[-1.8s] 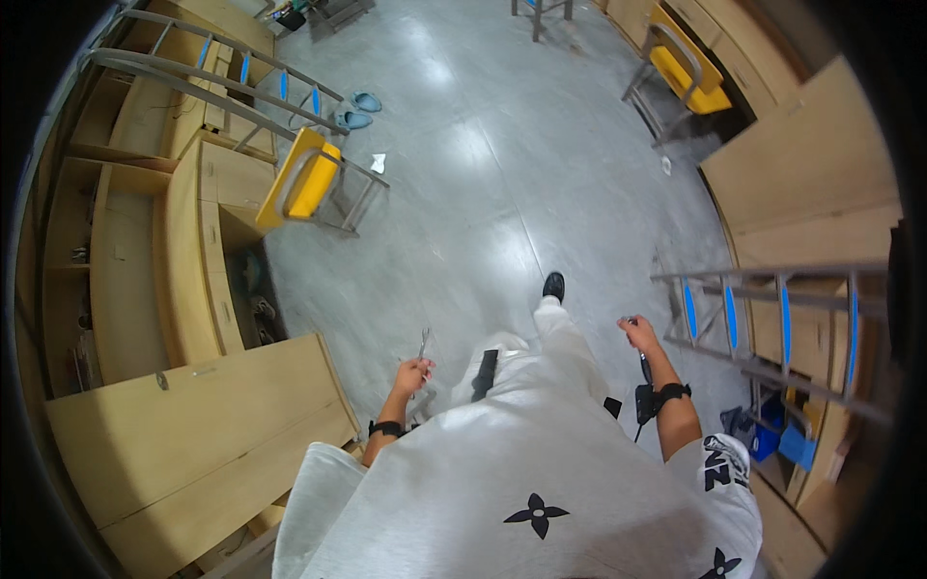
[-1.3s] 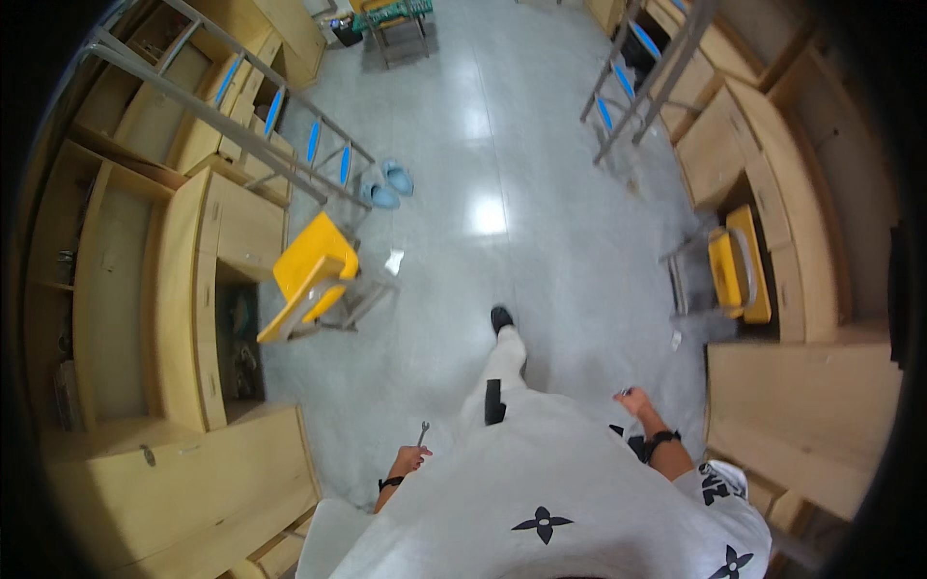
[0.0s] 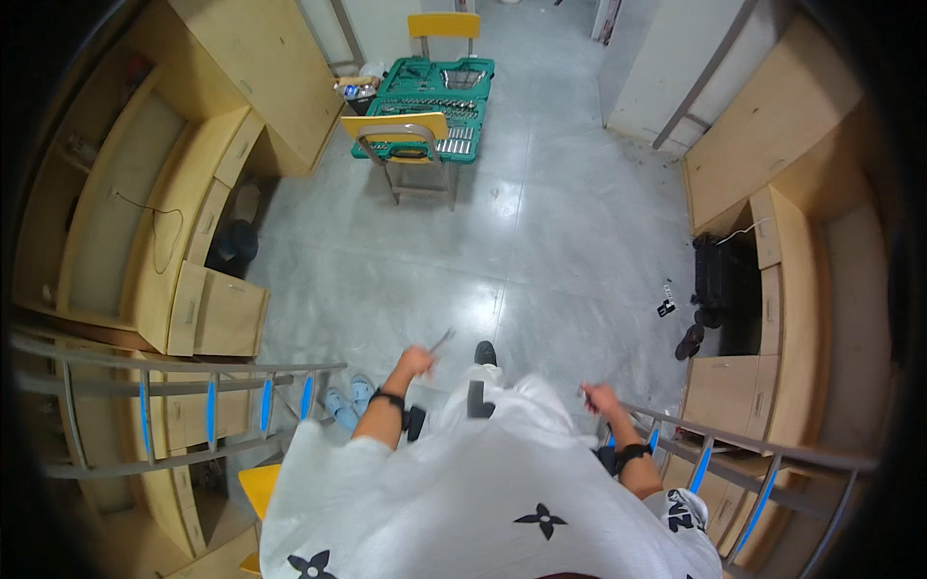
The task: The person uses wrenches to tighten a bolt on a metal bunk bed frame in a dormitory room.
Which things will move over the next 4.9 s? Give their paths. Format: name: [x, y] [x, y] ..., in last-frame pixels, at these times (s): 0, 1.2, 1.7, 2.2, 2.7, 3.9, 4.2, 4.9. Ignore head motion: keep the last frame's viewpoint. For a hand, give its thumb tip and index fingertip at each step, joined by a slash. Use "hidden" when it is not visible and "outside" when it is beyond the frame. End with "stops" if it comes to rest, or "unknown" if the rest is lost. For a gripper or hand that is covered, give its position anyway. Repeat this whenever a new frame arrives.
silver combination wrench: [436, 347] [458, 128] [487, 151] [474, 138] [447, 137] [484, 149] stops
black-handled ratchet wrench: [594, 407] [493, 55] [405, 94] [385, 98] stops
left hand: [439, 359]/[432, 369] [469, 125]/[473, 127] [496, 140]/[500, 143] [479, 128]/[485, 131] [461, 126]/[459, 130] [492, 140]/[494, 143] [495, 142]/[499, 144] [497, 143]/[503, 144]
right hand: [582, 381]/[584, 398] [483, 84]/[491, 91] [409, 117]/[415, 122] [435, 125]/[440, 130] [428, 119]/[427, 122] [396, 118]/[388, 118] [393, 140]/[378, 141] [397, 132]/[385, 135]

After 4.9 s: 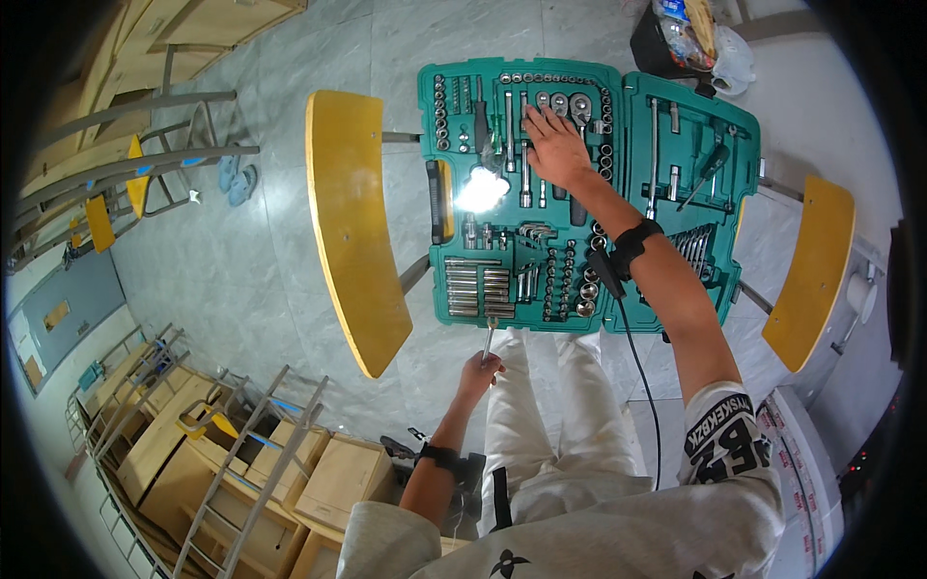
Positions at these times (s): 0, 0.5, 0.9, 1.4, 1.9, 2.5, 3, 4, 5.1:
silver combination wrench: [488, 343] [490, 341] [483, 346] [473, 341] [481, 343] [462, 387] [325, 470] [223, 441] [112, 354]
silver combination wrench: hidden hidden hidden hidden [669, 264] [504, 379] [321, 460] [227, 445] [106, 351]
left hand: [497, 356]/[499, 363] [501, 355]/[502, 360] [495, 361]/[496, 365] [484, 358]/[481, 360] [492, 357]/[490, 358] [485, 405]/[485, 400] [335, 483]/[342, 477] [224, 441]/[227, 440] [110, 354]/[113, 352]
right hand: [535, 147]/[527, 119] [602, 157]/[601, 136] [599, 141]/[605, 134] [648, 239]/[653, 230] [659, 286]/[668, 277] [527, 395]/[517, 391] [245, 495]/[242, 480] [124, 485]/[126, 491] [101, 350]/[103, 349]

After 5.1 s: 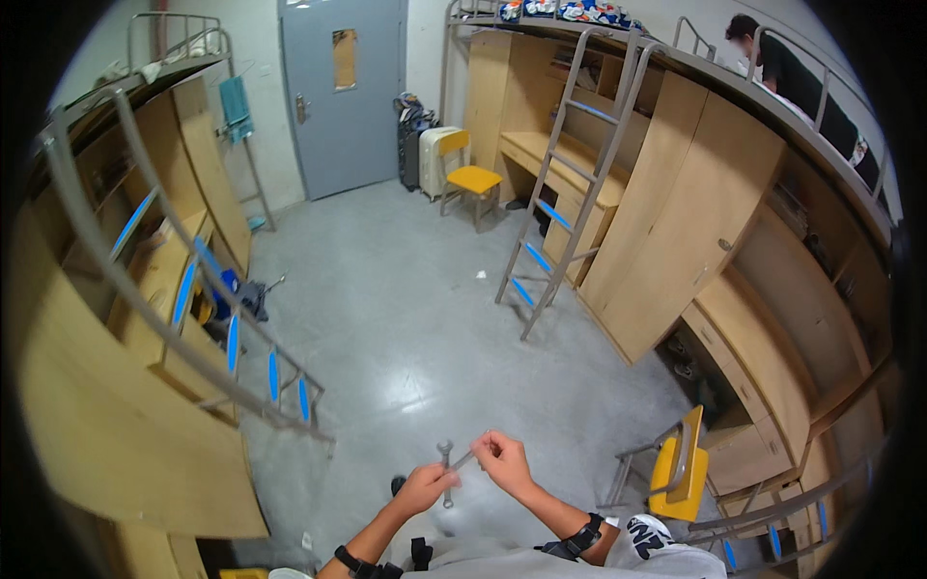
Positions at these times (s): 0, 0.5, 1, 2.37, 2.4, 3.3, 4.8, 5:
silver combination wrench: [446, 473] [457, 283] [451, 190] [624, 65] stops
silver combination wrench: [463, 460] [474, 274] [512, 191] [567, 142] [567, 142] [570, 140] hidden [633, 56]
left hand: [456, 475]/[459, 483] [462, 275]/[464, 292] [459, 185]/[464, 185] [623, 54]/[628, 48] stops
right hand: [473, 445]/[475, 450] [487, 257]/[478, 263] [510, 183]/[517, 176] [566, 143]/[577, 142] [566, 142]/[577, 142] [570, 140]/[581, 139] [635, 47]/[639, 52] [631, 47]/[634, 52]

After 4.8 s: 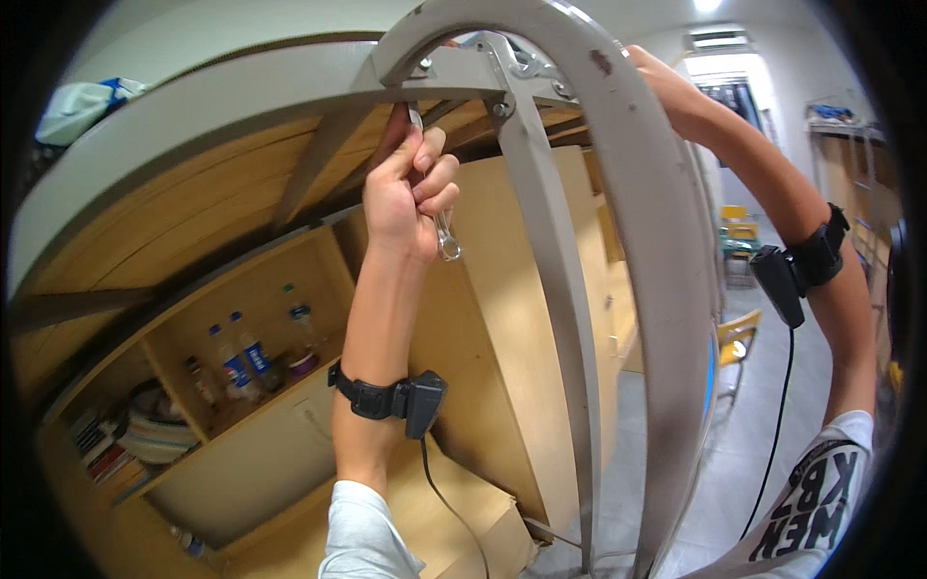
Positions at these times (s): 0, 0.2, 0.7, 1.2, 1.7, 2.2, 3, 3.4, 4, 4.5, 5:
silver combination wrench: [432, 181] [396, 190] [385, 195] [373, 201] [369, 199] [369, 201] [388, 199] [387, 196] [386, 196] [377, 198] [387, 199]
silver combination wrench: hidden [546, 124] [452, 117] [444, 120] [433, 122] [425, 114] [443, 78] [410, 78] [439, 94] [436, 123] [430, 154]
left hand: [416, 129]/[419, 111] [378, 147]/[382, 125] [358, 152]/[371, 135] [351, 152]/[366, 119] [350, 151]/[368, 120] [353, 151]/[365, 117] [367, 150]/[378, 127] [371, 152]/[375, 138] [369, 152]/[372, 119] [371, 149]/[371, 138] [382, 149]/[383, 140]
right hand: [586, 81]/[587, 98] [514, 89]/[512, 109] [465, 117]/[477, 144] [451, 122]/[462, 156] [434, 116]/[451, 155] [432, 110]/[454, 142] [444, 86]/[478, 93] [464, 88]/[476, 81] [465, 103]/[479, 109] [442, 116]/[467, 173] [431, 142]/[450, 188]

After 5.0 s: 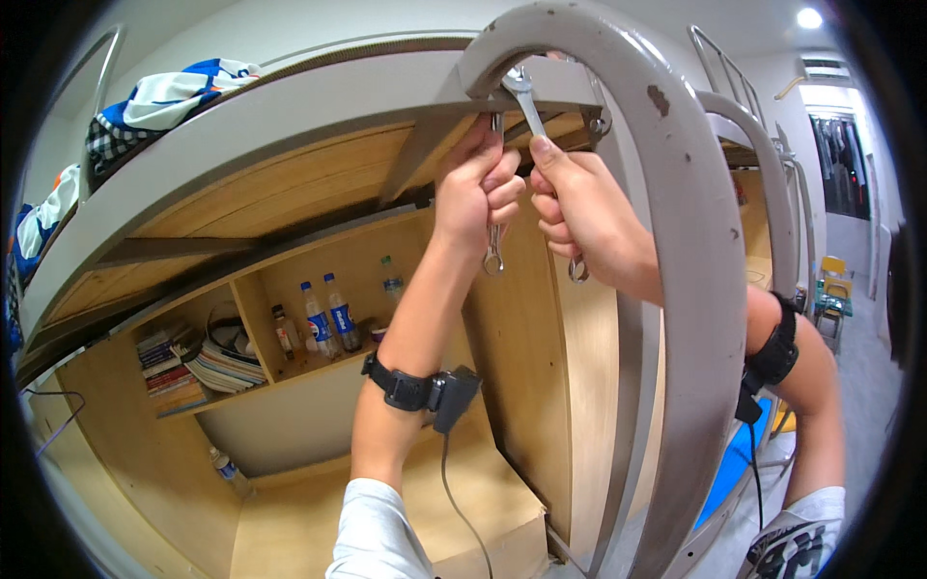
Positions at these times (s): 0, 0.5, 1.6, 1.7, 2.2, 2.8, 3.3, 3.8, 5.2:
silver combination wrench: [495, 191] [481, 213] [605, 156] [606, 158] [613, 155] [606, 161] [591, 164] [588, 162] [572, 167]
silver combination wrench: [545, 152] [537, 169] [677, 452] [710, 407] [742, 287] [708, 191] [657, 136] [645, 133] [664, 101]
left hand: [494, 139]/[496, 130] [498, 139]/[493, 162] [576, 97]/[583, 63] [571, 95]/[584, 69] [596, 112]/[605, 90] [612, 154]/[599, 68] [596, 173]/[585, 62] [592, 177]/[580, 63] [580, 173]/[577, 61]
right hand: [547, 140]/[561, 191] [542, 170]/[593, 220] [646, 539]/[673, 496] [687, 494]/[692, 473] [743, 354]/[755, 303] [714, 294]/[728, 240] [687, 232]/[674, 156] [665, 242]/[660, 157] [679, 125]/[677, 165]

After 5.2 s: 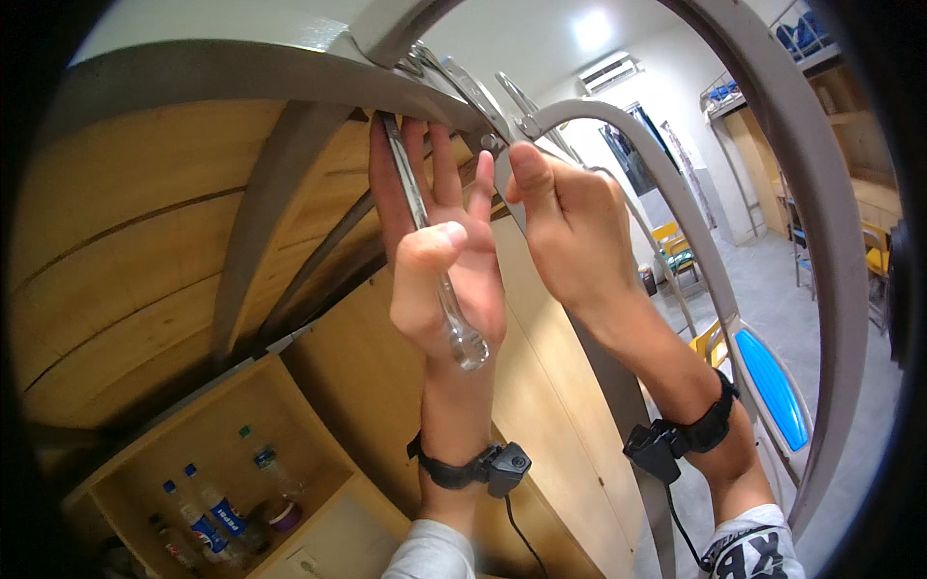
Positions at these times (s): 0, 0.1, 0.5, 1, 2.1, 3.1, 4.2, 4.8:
silver combination wrench: [424, 236] [428, 236] [421, 238] [426, 237] [486, 196] [484, 185] [491, 182] [488, 165]
silver combination wrench: [500, 133] [513, 135] [501, 162] [499, 154] [539, 128] [547, 112] [553, 110] [543, 107]
left hand: [444, 233]/[401, 112] [448, 232]/[404, 113] [447, 244]/[393, 117] [452, 247]/[396, 114] [489, 199]/[417, 96] [491, 177]/[416, 98] [503, 177]/[442, 107] [513, 149]/[462, 114]
right hand: [527, 148]/[528, 199] [534, 161]/[536, 207] [516, 202]/[532, 218] [491, 188]/[525, 213] [539, 157]/[554, 183] [554, 129]/[569, 166] [559, 131]/[573, 168] [552, 133]/[566, 168]

